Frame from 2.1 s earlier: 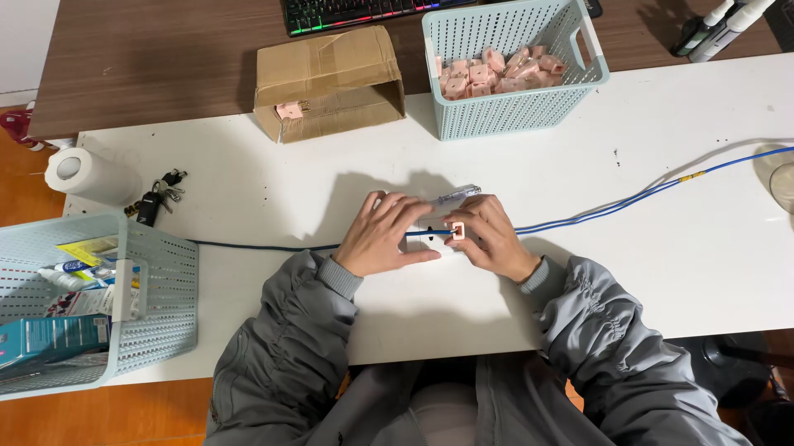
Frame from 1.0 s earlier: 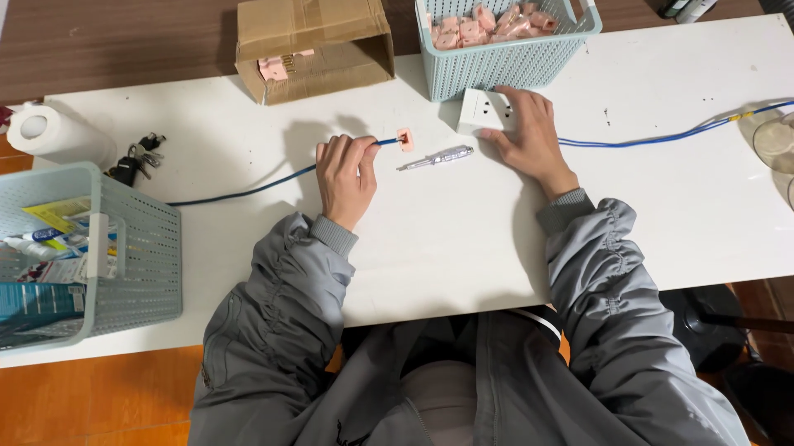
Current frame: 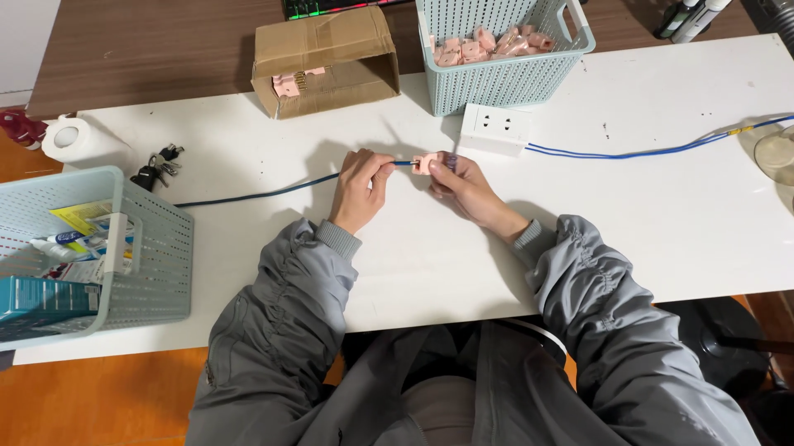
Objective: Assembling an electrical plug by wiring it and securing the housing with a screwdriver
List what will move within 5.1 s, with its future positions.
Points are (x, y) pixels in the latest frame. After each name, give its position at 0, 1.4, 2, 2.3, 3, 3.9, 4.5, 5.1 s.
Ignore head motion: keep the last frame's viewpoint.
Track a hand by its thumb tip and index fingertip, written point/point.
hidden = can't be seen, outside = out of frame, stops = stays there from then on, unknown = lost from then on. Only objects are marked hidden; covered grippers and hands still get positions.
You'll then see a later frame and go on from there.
clear tester screwdriver: (452, 160) (490, 143) (463, 142) (451, 147) (441, 154) (454, 170) stops
pink plug body with brass prongs: (427, 164) (434, 192) (434, 187) (436, 189) (440, 193) (435, 199) stops
pink plug cover: (424, 164) (430, 193) (427, 187) (429, 188) (435, 192) (432, 198) stops
dark blue cable: (279, 192) (295, 203) (296, 201) (301, 199) (294, 201) (291, 206) stops
left hand: (392, 165)/(395, 168) (431, 204)/(424, 189) (431, 198)/(427, 182) (435, 194)/(428, 182) (436, 202)/(429, 190) (433, 213)/(431, 193) stops
right hand: (430, 163)/(429, 173) (462, 154)/(481, 146) (464, 167)/(472, 143) (453, 174)/(465, 155) (444, 166)/(439, 156) (441, 184)/(435, 161) (444, 183)/(436, 158) (439, 187)/(435, 167)

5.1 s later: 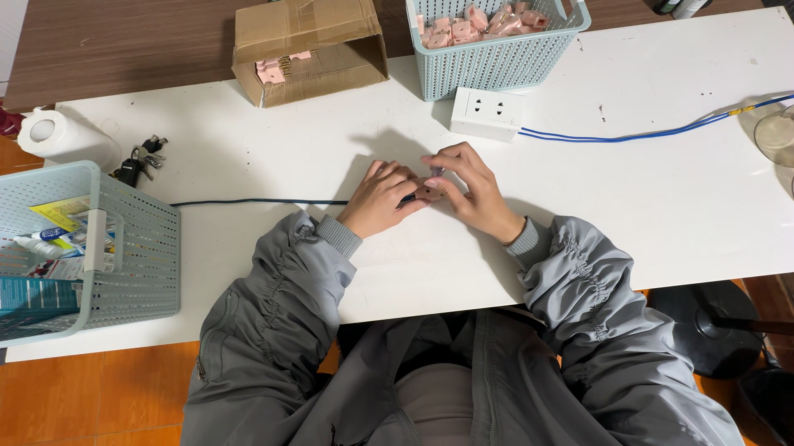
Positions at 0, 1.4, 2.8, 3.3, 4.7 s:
clear tester screwdriver: (435, 172) (435, 174) (446, 166) (470, 163) (448, 186)
pink plug body with brass prongs: (428, 192) (426, 193) (432, 190) (423, 185) (399, 160)
pink plug cover: (424, 192) (424, 191) (428, 190) (419, 185) (395, 160)
left hand: (426, 203)/(422, 187) (428, 206)/(422, 185) (426, 202)/(419, 189) (411, 174)/(418, 163) (381, 149)/(385, 136)
right hand: (431, 179)/(426, 158) (427, 181)/(425, 154) (449, 168)/(446, 136) (449, 173)/(450, 136) (424, 186)/(416, 176)

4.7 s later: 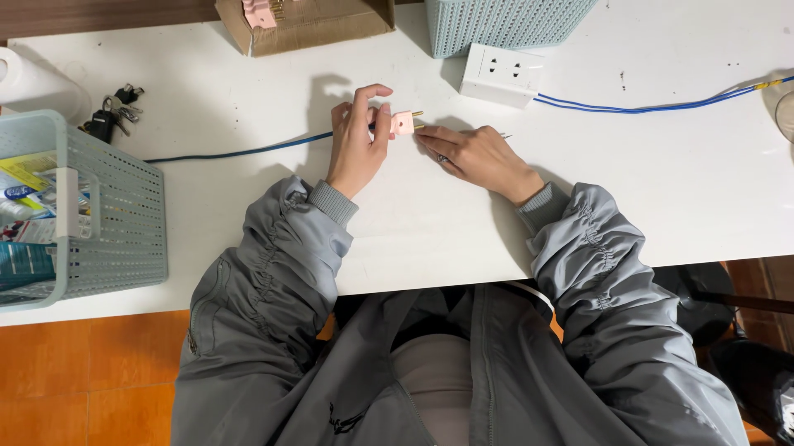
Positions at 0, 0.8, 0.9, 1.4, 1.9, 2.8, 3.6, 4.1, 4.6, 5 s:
clear tester screwdriver: (457, 154) (463, 165) (462, 166) (476, 152) (493, 132) (480, 134) (464, 149) (459, 156) stops
pink plug body with brass prongs: (404, 123) (430, 164) stops
pink plug cover: (401, 123) (432, 164) (429, 165) (434, 152) (460, 132) (455, 136) hidden hidden hidden hidden
dark blue cable: (267, 149) (280, 161) stops
left hand: (385, 110)/(390, 95) (427, 156)/(430, 135) (428, 175)/(433, 137) (424, 180)/(429, 138) (431, 176)/(430, 157) (397, 146)/(400, 129) (415, 154)/(418, 133) (422, 174)/(419, 167) stops
right hand: (431, 153)/(422, 142) (433, 178)/(436, 157) (434, 182)/(437, 160) (441, 170)/(443, 143) (467, 146)/(468, 122) (460, 145)/(462, 127) (437, 159)/(443, 143) (431, 164)/(439, 157) (431, 164)/(435, 152) (434, 165)/(434, 158)

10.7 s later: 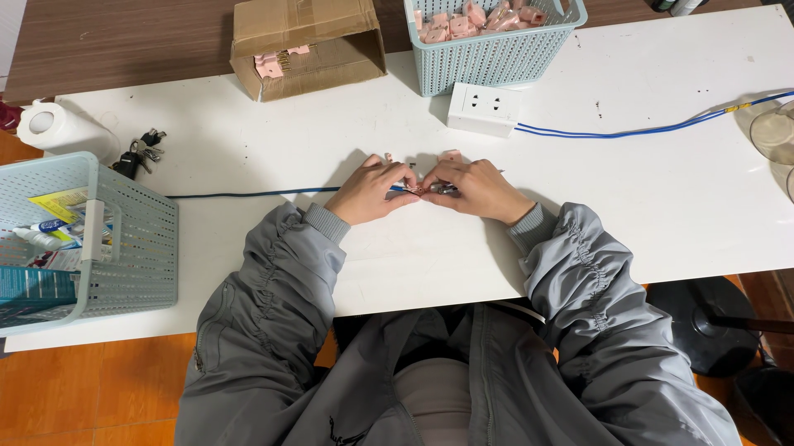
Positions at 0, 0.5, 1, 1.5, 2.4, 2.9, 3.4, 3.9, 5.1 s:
clear tester screwdriver: (448, 188) (448, 188) (448, 189) (448, 189) (451, 185) (453, 184) (457, 181) (465, 166) (463, 134)
pink plug body with brass prongs: (419, 191) (419, 191) (419, 190) (419, 189) (423, 187) (422, 186) (427, 181) (430, 180) (434, 177)
left hand: (416, 199)/(410, 186) (417, 198)/(411, 186) (416, 198)/(411, 186) (417, 199)/(412, 186) (418, 187)/(415, 177) (412, 180)/(413, 175) (395, 175)/(399, 170) (389, 163)/(389, 152) (438, 185)/(437, 172)
right hand: (425, 199)/(428, 187) (427, 197)/(429, 188) (427, 197)/(430, 189) (427, 197)/(429, 188) (429, 200)/(434, 178) (433, 197)/(437, 176) (436, 193)/(441, 173) (444, 174)/(447, 155) (464, 136)/(464, 111)

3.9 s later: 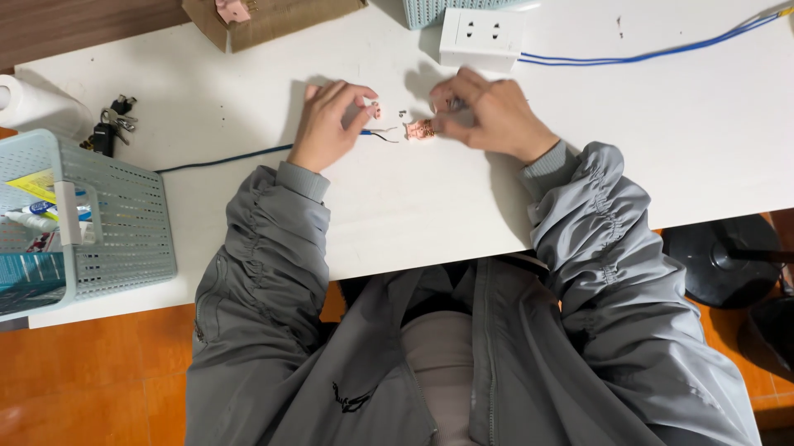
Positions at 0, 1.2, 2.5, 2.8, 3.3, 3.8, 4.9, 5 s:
clear tester screwdriver: (462, 109) (456, 71) (443, 91) (443, 90) (442, 92) (438, 96) (426, 135) (419, 189)
left hand: (375, 112)/(373, 100) (430, 134)/(429, 119) (424, 141)/(415, 127) (426, 140)/(415, 130) (426, 141)/(411, 133) (425, 143)/(415, 128) (423, 142)/(408, 132) (415, 144)/(404, 135)
right hand: (435, 122)/(438, 98) (452, 74)/(450, 43) (438, 93)/(439, 67) (440, 92)/(440, 65) (439, 93)/(438, 67) (434, 98)/(429, 61) (435, 105)/(409, 80) (434, 126)/(393, 97)

